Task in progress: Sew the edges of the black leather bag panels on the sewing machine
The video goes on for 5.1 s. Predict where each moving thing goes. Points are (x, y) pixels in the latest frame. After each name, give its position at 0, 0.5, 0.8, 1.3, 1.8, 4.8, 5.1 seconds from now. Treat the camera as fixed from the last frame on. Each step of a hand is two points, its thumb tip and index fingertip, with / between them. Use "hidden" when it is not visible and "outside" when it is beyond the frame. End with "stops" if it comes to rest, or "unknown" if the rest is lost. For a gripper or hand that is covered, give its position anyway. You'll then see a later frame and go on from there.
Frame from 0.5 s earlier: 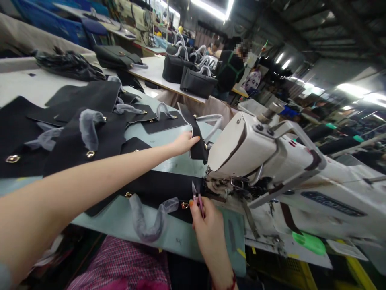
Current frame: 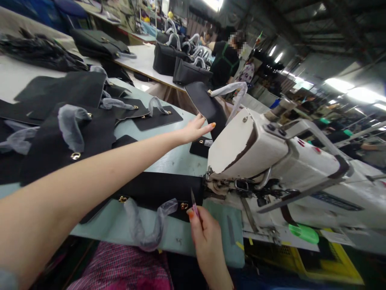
black leather panel with wrapped handle: (75, 139) (75, 139) (75, 139) (75, 139) (75, 139) (144, 175) (152, 173)
pink thread snips: (195, 206) (227, 221) stops
right hand: (194, 212)/(188, 220) (206, 210)/(200, 208) (198, 202)/(198, 219) (199, 203)/(199, 221) (200, 193)/(201, 211) (203, 192)/(193, 209) (200, 188)/(191, 202)

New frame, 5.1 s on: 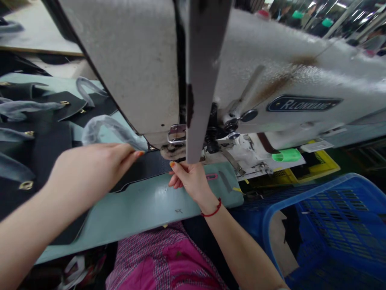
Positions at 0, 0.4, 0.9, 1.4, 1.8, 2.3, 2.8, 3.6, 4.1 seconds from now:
black leather panel with wrapped handle: (136, 165) (111, 174) (112, 173) (110, 172) (110, 170) (105, 176) (134, 199) (132, 200) (142, 212)
left hand: (142, 157)/(126, 168) (165, 170)/(172, 173) (169, 165)/(166, 177) (169, 160)/(159, 178) (169, 158)/(159, 172) (168, 157)/(163, 170) (168, 159)/(171, 172) (161, 153)/(166, 139) (168, 155)/(169, 145)
right hand: (170, 160)/(170, 176) (169, 160)/(171, 176) (171, 164)/(172, 177) (177, 187)/(174, 198) (176, 194)/(175, 205) (176, 194)/(174, 205) (178, 193)/(178, 206) (163, 164)/(163, 179) (166, 168)/(172, 183)

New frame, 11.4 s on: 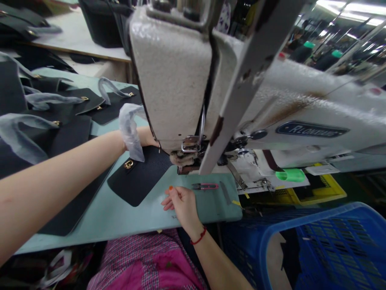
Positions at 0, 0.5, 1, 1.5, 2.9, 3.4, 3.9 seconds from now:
black leather panel with wrapped handle: hidden hidden (153, 171) (162, 176) (162, 173) (170, 180) (169, 181)
right hand: (171, 185)/(164, 195) (177, 184)/(171, 187) (174, 172)/(167, 185) (169, 177)/(175, 193) (175, 169)/(179, 185) (187, 170)/(196, 181) (187, 169)/(198, 181)

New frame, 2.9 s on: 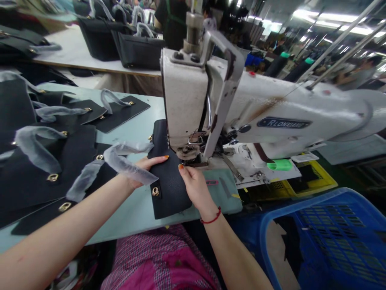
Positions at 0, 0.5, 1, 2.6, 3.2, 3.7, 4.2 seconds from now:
black leather panel with wrapped handle: (167, 171) (175, 176) (174, 177) (165, 159) (164, 167) stops
left hand: (169, 159)/(172, 157) (173, 170)/(173, 164) (176, 172)/(175, 166) unknown
right hand: (179, 165)/(184, 180) (190, 166)/(199, 175) (190, 165)/(200, 175) (181, 180)/(173, 182) (182, 186)/(173, 184) (182, 187)/(177, 198) (183, 184)/(181, 198)

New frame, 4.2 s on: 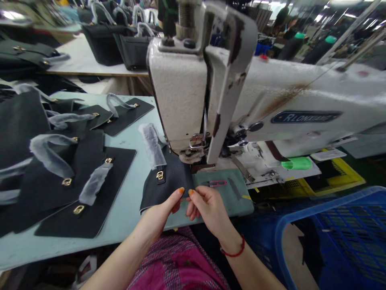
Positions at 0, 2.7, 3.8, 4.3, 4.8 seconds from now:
black leather panel with wrapped handle: (168, 169) (142, 184) (144, 196) stops
right hand: (189, 189)/(187, 202) (196, 177)/(189, 184) (185, 167)/(194, 181) (195, 198)/(192, 211) (195, 185)/(198, 199)

